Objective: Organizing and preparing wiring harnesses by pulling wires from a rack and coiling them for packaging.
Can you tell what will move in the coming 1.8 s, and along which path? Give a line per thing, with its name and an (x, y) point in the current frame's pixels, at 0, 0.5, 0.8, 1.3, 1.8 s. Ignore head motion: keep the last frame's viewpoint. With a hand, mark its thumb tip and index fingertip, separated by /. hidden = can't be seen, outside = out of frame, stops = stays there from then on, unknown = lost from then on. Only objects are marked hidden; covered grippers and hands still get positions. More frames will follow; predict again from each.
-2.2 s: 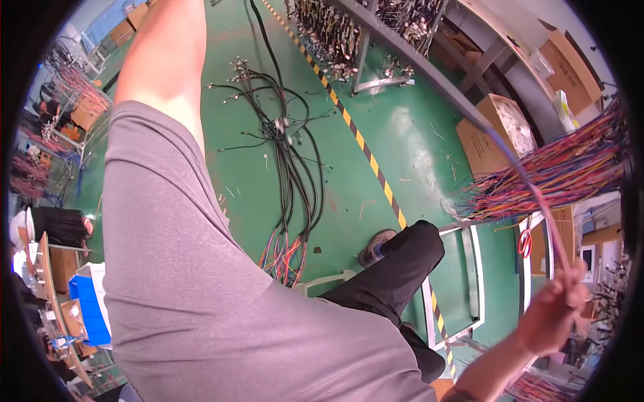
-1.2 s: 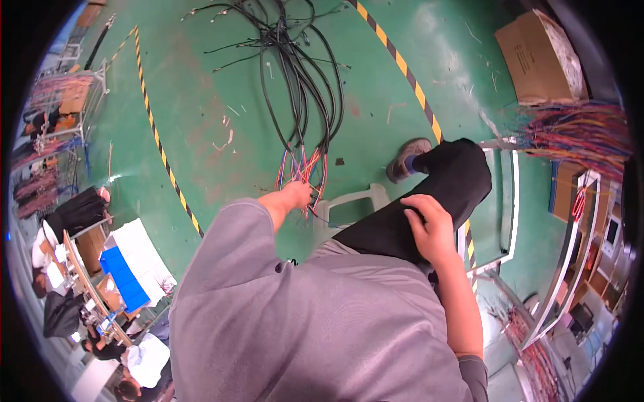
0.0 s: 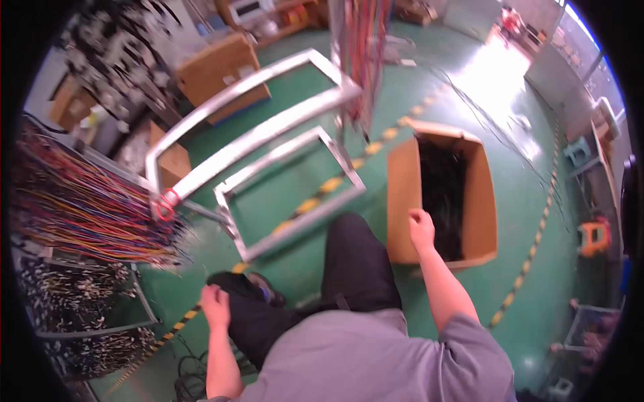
left hand: (218, 295)/(210, 289) (234, 292)/(223, 283) (238, 288)/(228, 280) stops
right hand: (409, 216)/(410, 212) (307, 42)/(300, 29) unknown

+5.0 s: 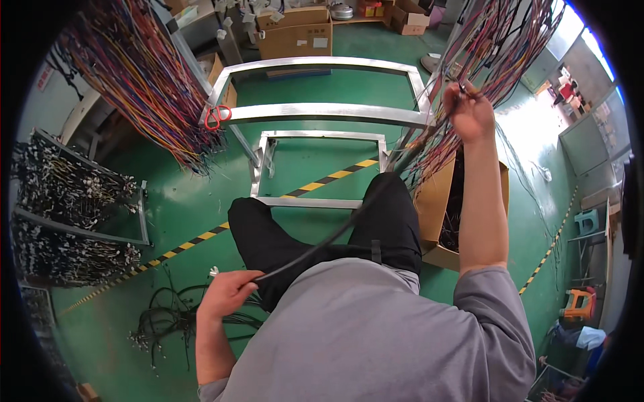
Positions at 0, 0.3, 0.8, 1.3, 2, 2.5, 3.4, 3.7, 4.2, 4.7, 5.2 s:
black-sleeved wiring harness with colored wires: (387, 183) (393, 176) (405, 183) (386, 171) (346, 210) (363, 229) (413, 273) (415, 268) (369, 242) (356, 242) (367, 254)
left hand: (248, 284)/(255, 273) (240, 295)/(241, 287) (284, 299)/(282, 291) (281, 289)/(282, 280) (293, 278)/(298, 275) (263, 293)/(271, 296) (310, 273)/(314, 265) (308, 274)/(315, 261) (343, 195)/(353, 195) (311, 189)/(321, 179) (344, 207)/(353, 202)
right hand: (468, 83)/(457, 86) (459, 118)/(429, 112) (448, 120)/(436, 116) (416, 114)/(403, 114) (364, 183)/(352, 181) (501, 151)/(499, 157) unknown

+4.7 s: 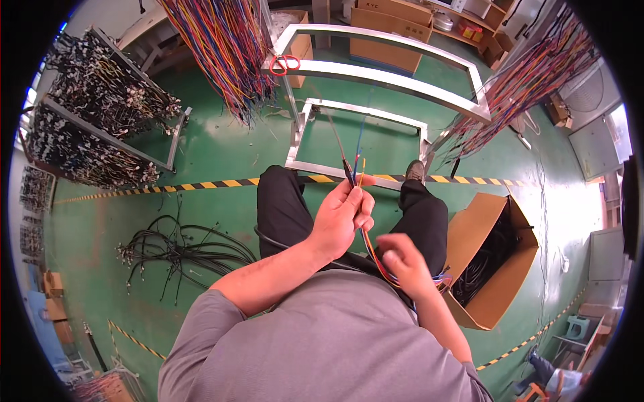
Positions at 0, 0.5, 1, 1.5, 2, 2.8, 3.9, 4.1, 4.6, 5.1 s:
black-sleeved wiring harness with colored wires: (377, 261) (384, 278) (382, 285) (383, 285) (380, 280) (373, 284) (363, 302) (363, 296) (380, 275) (389, 268)
small piece of blue tape: hidden hidden (394, 227) (399, 232) (390, 225) (383, 233) (377, 248) (375, 242) (381, 223) (389, 225)
left hand: (356, 188)/(370, 183) (382, 221)/(392, 220) (378, 225)/(384, 232) (383, 234)/(386, 240) (380, 229)/(378, 240) (374, 237)/(382, 241) (368, 251)/(376, 261) (366, 247)/(376, 254) (375, 227)/(381, 237) (383, 229)/(383, 233)
right hand: (386, 252)/(382, 245) (393, 201)/(395, 199) (404, 224)/(402, 216) (408, 229)/(402, 219) (402, 226)/(395, 212) (393, 230)/(383, 217) (387, 249)/(376, 237) (383, 246)/(374, 233) (395, 224)/(390, 216) (398, 230)/(398, 227)

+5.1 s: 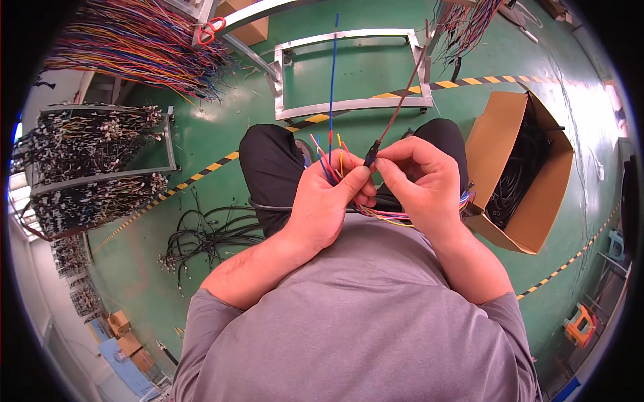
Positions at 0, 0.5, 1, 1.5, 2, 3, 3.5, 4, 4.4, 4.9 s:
black-sleeved wiring harness with colored wires: (382, 215) (390, 228) (390, 228) (386, 225) (387, 224) (376, 216) (376, 221) (385, 223) (384, 213) (452, 213)
small piece of blue tape: (369, 159) (378, 164) (376, 167) (380, 164) (393, 149) (373, 169) hidden hidden hidden hidden
left hand: (362, 166)/(365, 170) (361, 172)/(372, 188) (363, 172)/(372, 182) (356, 165)/(367, 181) (334, 155)/(346, 174) (372, 172)/(366, 172) (368, 170)/(362, 172) (348, 164)/(375, 170) (347, 159)/(365, 151) (330, 154)/(340, 148)
right hand: (382, 163)/(382, 159) (385, 163)/(384, 162) (382, 169)/(383, 167) (389, 164)/(391, 163) (398, 152)/(390, 151) (383, 174)/(381, 169) (379, 182)/(380, 175) (403, 153)/(405, 171) (378, 157)/(380, 133) (371, 174)/(367, 165)

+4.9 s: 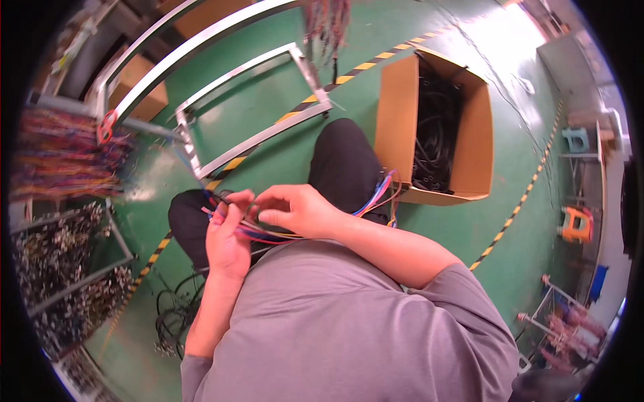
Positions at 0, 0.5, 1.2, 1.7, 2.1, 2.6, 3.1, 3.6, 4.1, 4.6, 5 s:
black-sleeved wiring harness with colored wires: (367, 206) (353, 219) (352, 215) (316, 240) (278, 240) (267, 224) (294, 221) (298, 217) (284, 219) stops
black sleeve tube: hidden (422, 151) (499, 143) (334, 146) (238, 206) (212, 201) (141, 220) (148, 226) (136, 236) (138, 235) (160, 229)
left hand: (230, 204)/(238, 195) (229, 212)/(234, 198) (235, 222)/(239, 216) (256, 229)/(262, 224) (249, 218)/(254, 213) (224, 207)/(229, 195) (136, 210)/(131, 200) (148, 228)/(147, 216) (133, 238)/(133, 230) (135, 239)/(135, 230) (154, 232)/(156, 223)
right hand: (270, 208)/(266, 200) (427, 157)/(428, 146) (490, 137)/(488, 144) (322, 148)/(315, 160) (267, 223)/(262, 211) (259, 213)/(257, 210) (263, 186)/(259, 185) (282, 164)/(275, 163) (279, 172)/(275, 173) (276, 180)/(273, 182) (265, 194)/(261, 196)

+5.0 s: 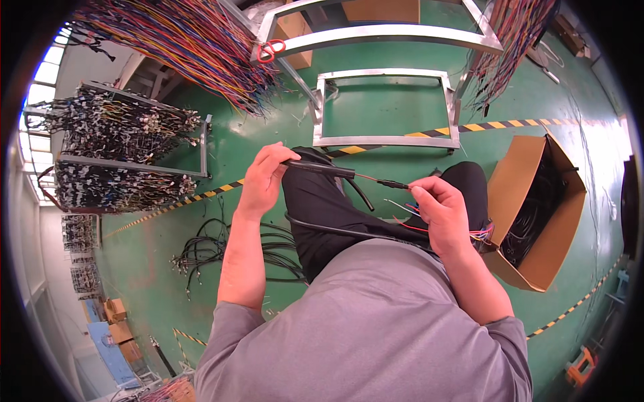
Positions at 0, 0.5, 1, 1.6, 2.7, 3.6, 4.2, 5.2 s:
black-sleeved wiring harness with colored wires: (421, 219) (422, 227) (427, 224) (428, 223) (460, 231) (446, 225) (446, 224) (454, 224)
black sleeve tube: (294, 164) (320, 176) (328, 166) (344, 176) (349, 186) (356, 187) (363, 194) (371, 201)
left hand: (285, 162)/(295, 156) (315, 176)/(327, 169) (328, 170)/(334, 161) (340, 181)/(353, 172) (344, 191)/(357, 182) (347, 190)/(360, 180) (355, 197)/(367, 189) (364, 207)/(373, 196)
right hand: (416, 189)/(411, 189) (404, 193)/(400, 193) (411, 200)/(407, 196) (404, 209)/(403, 209) (419, 218)/(419, 216) (428, 215)/(430, 213) (415, 213)/(415, 210) (408, 212)/(407, 211)

